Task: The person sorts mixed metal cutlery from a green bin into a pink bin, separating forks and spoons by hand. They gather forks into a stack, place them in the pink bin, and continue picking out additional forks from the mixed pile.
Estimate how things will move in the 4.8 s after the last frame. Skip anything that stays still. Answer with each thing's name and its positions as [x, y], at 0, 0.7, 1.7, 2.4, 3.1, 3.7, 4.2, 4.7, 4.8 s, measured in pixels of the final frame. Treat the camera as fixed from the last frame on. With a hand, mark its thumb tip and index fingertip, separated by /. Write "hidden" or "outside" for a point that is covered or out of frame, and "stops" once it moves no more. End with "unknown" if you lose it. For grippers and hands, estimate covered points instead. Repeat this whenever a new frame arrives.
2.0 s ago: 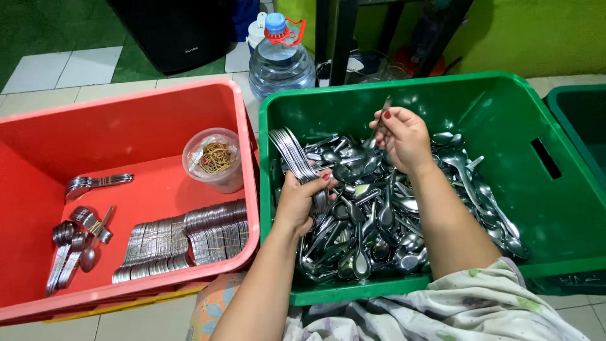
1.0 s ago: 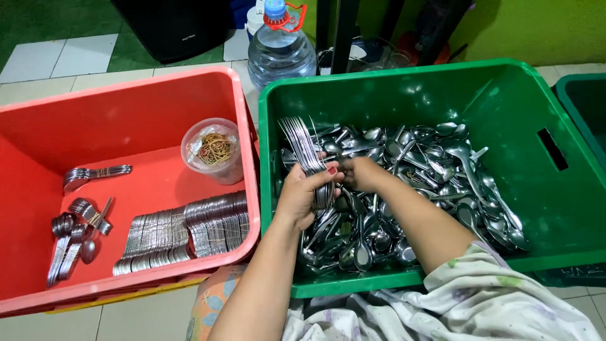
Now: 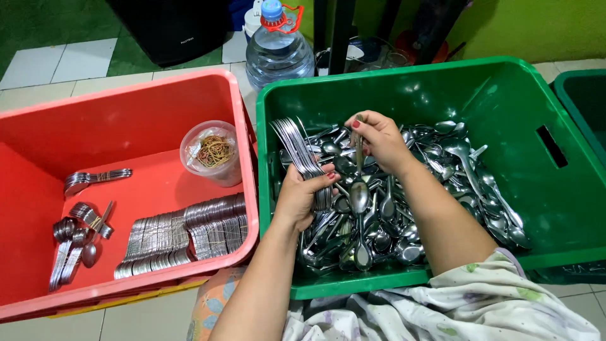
large stack of metal spoons: [303, 161] [314, 158] [299, 158] [300, 162] [307, 156] [306, 161] [301, 156] [312, 161] [317, 162]
metal spoon: [359, 170] [325, 155] hidden hidden hidden hidden hidden hidden hidden
metal spoon: hidden hidden hidden hidden hidden hidden [349, 159] [339, 158] [336, 161]
left hand: [334, 175]/[317, 160] [340, 178]/[325, 159] [325, 171]/[311, 157] [325, 174]/[310, 160] [328, 175]/[322, 159] [324, 177]/[318, 160] [333, 179]/[314, 162] [335, 186]/[322, 166] [340, 187]/[329, 168]
right hand: [355, 122]/[351, 122] [334, 131]/[330, 117] [353, 197]/[358, 177] [337, 178]/[338, 178] [323, 135]/[320, 133] [342, 158]/[345, 161] [361, 142]/[363, 144] [340, 131]/[333, 120] [334, 136]/[328, 124]

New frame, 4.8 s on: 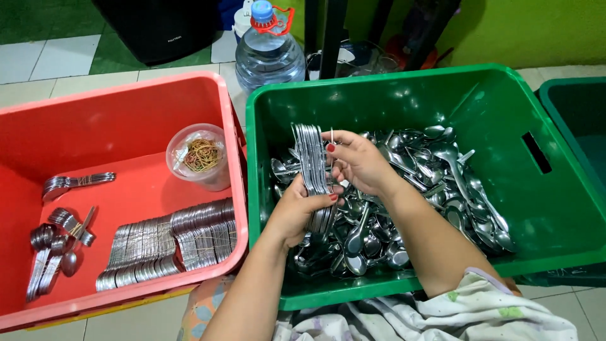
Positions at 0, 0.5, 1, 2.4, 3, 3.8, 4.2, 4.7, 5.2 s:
large stack of metal spoons: [313, 172] [307, 175] [301, 172] [300, 172] [302, 162] [293, 158] [291, 159] [286, 161] [285, 160]
metal spoon: hidden hidden [350, 148] [321, 166] hidden hidden hidden hidden hidden
metal spoon: hidden hidden hidden hidden hidden [314, 172] [306, 160] hidden hidden
left hand: [337, 198]/[326, 178] [328, 190]/[320, 169] [324, 186]/[313, 169] [323, 187]/[311, 170] [332, 189]/[319, 164] [313, 188]/[304, 162] [316, 186]/[305, 163] [305, 171]/[300, 159] [307, 177]/[300, 155]
right hand: [330, 146]/[324, 133] [356, 198]/[352, 195] [359, 155]/[349, 158] [331, 185]/[326, 169] [336, 191]/[345, 190] [326, 177]/[319, 177] [317, 181]/[320, 175] [343, 177]/[336, 162] [353, 192]/[338, 168]

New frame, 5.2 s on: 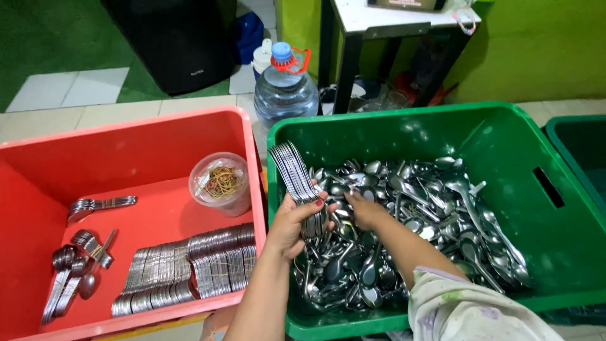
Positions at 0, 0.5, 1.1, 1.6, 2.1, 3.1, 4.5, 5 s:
large stack of metal spoons: [299, 185] [298, 185] [298, 187] [308, 187] [299, 188] [311, 187] [301, 188] [304, 186]
pair of metal spoons: hidden hidden [350, 185] [336, 190] [370, 166] [326, 185] hidden hidden
metal spoon: hidden hidden hidden hidden hidden hidden [356, 191] [324, 197]
left hand: [320, 202]/[313, 181] [319, 202]/[311, 180] [323, 207]/[310, 184] [332, 218]/[316, 195] [319, 201]/[312, 187] [333, 219]/[322, 194] [322, 204]/[315, 186] [324, 210]/[313, 193]
right hand: [362, 217]/[346, 193] [369, 245]/[364, 243] [347, 190]/[345, 191] [324, 189]/[337, 197] [369, 145]/[359, 150] [332, 174]/[332, 159] [360, 200]/[357, 199] [322, 191]/[331, 199]

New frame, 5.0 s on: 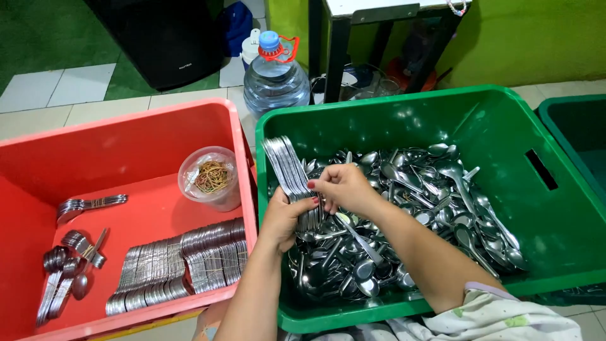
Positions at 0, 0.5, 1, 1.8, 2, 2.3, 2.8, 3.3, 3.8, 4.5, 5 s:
large stack of metal spoons: [293, 180] [294, 181] [295, 182] [294, 177] [298, 177] [328, 179] [363, 200] [357, 191] [332, 181] stops
small bunch of metal spoons: hidden hidden hidden hidden hidden hidden hidden hidden hidden [368, 200] [374, 187]
left hand: [314, 203]/[302, 187] [320, 204]/[305, 187] [317, 203]/[304, 187] [321, 203]/[303, 182] [323, 207]/[306, 185] [346, 235]/[333, 198] [371, 264]/[370, 235] [366, 249]/[366, 213] [352, 236]/[349, 201] [357, 232]/[347, 202] [359, 238]/[350, 205]
right hand: [311, 184]/[319, 191] [329, 179]/[324, 173] [339, 207]/[339, 206] [331, 191]/[322, 176] [321, 183]/[321, 198] [322, 180]/[321, 166] [364, 153]/[359, 164] [358, 156]/[339, 149] [353, 159]/[340, 139] [368, 154]/[364, 135] [353, 151]/[349, 139]

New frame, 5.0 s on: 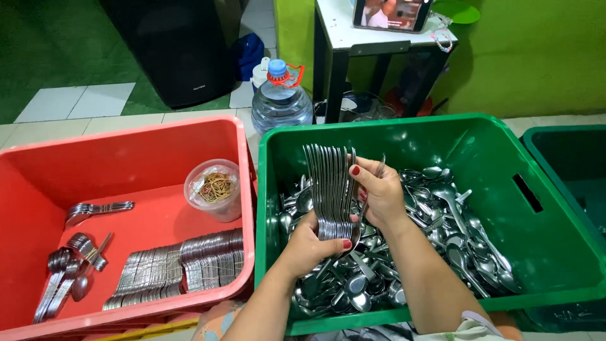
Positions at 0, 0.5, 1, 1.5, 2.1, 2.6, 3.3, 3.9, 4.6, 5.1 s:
right hand: [348, 164]/[345, 154] [353, 162]/[353, 153] [358, 164]/[362, 158] [351, 167]/[347, 159] [358, 162]/[366, 168] [346, 173]/[372, 179] [344, 175]/[356, 156] [343, 175]/[344, 164] [345, 175]/[367, 178] [349, 174]/[371, 176]

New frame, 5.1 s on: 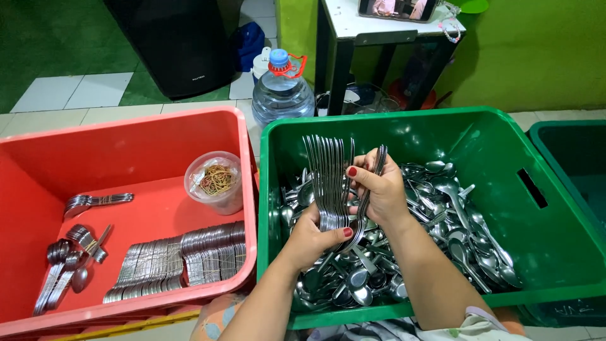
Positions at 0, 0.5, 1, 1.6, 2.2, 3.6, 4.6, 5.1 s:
right hand: [352, 167]/[374, 168] [351, 166]/[366, 165] [343, 169]/[345, 153] [344, 168]/[357, 163] [346, 168]/[369, 170] [343, 170]/[346, 159] [345, 170]/[368, 170] [348, 168]/[369, 169]

